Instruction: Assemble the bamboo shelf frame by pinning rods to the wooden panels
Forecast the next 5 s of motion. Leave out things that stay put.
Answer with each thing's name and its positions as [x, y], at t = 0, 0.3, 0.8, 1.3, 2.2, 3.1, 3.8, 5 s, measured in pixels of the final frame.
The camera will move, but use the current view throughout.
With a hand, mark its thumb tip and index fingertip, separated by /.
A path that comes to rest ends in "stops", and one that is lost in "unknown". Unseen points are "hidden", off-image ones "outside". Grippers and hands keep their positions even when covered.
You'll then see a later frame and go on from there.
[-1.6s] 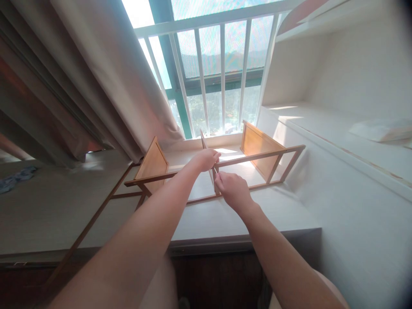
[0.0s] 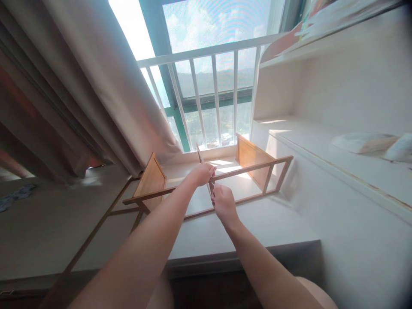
right hand: [215, 184]/[215, 198] [215, 187]/[217, 196] [211, 192]/[216, 197] [217, 183]/[217, 192] [212, 186]/[212, 197] unknown

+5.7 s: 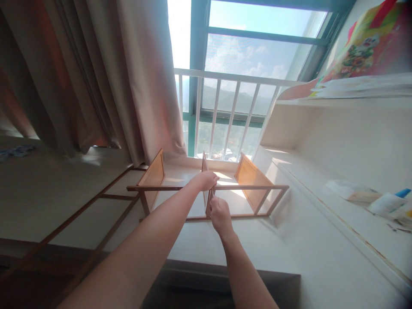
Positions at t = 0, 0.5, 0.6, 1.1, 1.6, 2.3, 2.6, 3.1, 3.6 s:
small metal screwdriver: [212, 195] [213, 195] [213, 195] [212, 195] [212, 195] [225, 196] [240, 190] [227, 200] [214, 252]
left hand: [219, 184]/[216, 182] [219, 184]/[216, 182] [219, 184]/[216, 182] [219, 184]/[216, 183] [218, 185]/[216, 183] [219, 182]/[218, 180] [219, 182]/[217, 180] [219, 181]/[216, 179] [216, 168]/[216, 167]
right hand: [214, 196]/[212, 211] [213, 198]/[214, 209] [212, 199]/[214, 208] [212, 200]/[214, 207] [211, 200]/[213, 208] [224, 200]/[227, 208] [241, 196]/[245, 205] [229, 205]/[229, 222] [224, 254]/[209, 251]

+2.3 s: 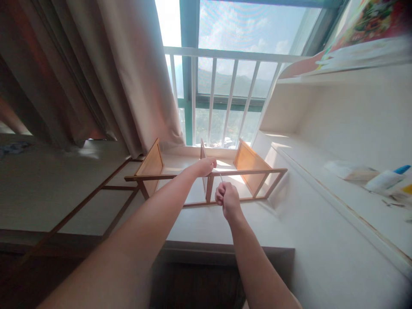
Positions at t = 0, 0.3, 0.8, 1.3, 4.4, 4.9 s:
small metal screwdriver: [222, 181] [237, 175] [224, 184] [213, 233] hidden hidden
left hand: [217, 169]/[215, 167] [217, 168]/[215, 167] [217, 167]/[214, 166] [213, 154]/[213, 154] unknown
right hand: [222, 185]/[225, 193] [238, 181]/[242, 189] [226, 189]/[226, 204] [222, 234]/[208, 232] [398, 188]/[392, 189] [224, 306]/[218, 294]

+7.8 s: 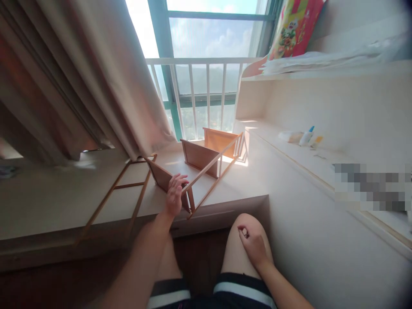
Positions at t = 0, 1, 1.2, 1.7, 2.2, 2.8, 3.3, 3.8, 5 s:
bamboo shelf frame with three panels: [200, 165] [192, 167] stops
right hand: [240, 230]/[237, 228] [191, 195]/[191, 195] [190, 192]/[190, 192] [190, 193]/[189, 193] [188, 190]/[189, 190] [189, 189]/[190, 193] [191, 186]/[190, 198] [189, 190]/[188, 194] [188, 192]/[187, 195]

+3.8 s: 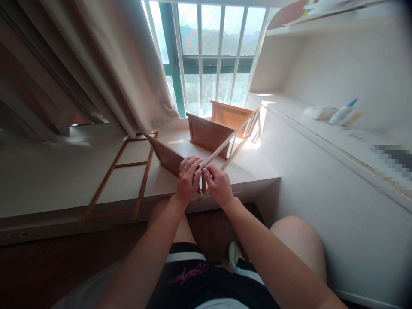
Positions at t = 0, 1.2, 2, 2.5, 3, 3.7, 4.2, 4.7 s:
bamboo shelf frame with three panels: [207, 142] [207, 142] [208, 143] [208, 142] [208, 143] [212, 141] [217, 141] [216, 140]
left hand: [200, 171]/[203, 160] [199, 171]/[203, 160] [199, 171]/[204, 161] [199, 171]/[204, 161] [200, 172]/[203, 162] [203, 171]/[202, 165] [212, 170]/[209, 169] [221, 176]/[211, 174]
right hand: [205, 170]/[203, 175] [204, 172]/[202, 176] [204, 168]/[204, 177] [203, 170]/[202, 174] [227, 218]/[221, 217] unknown

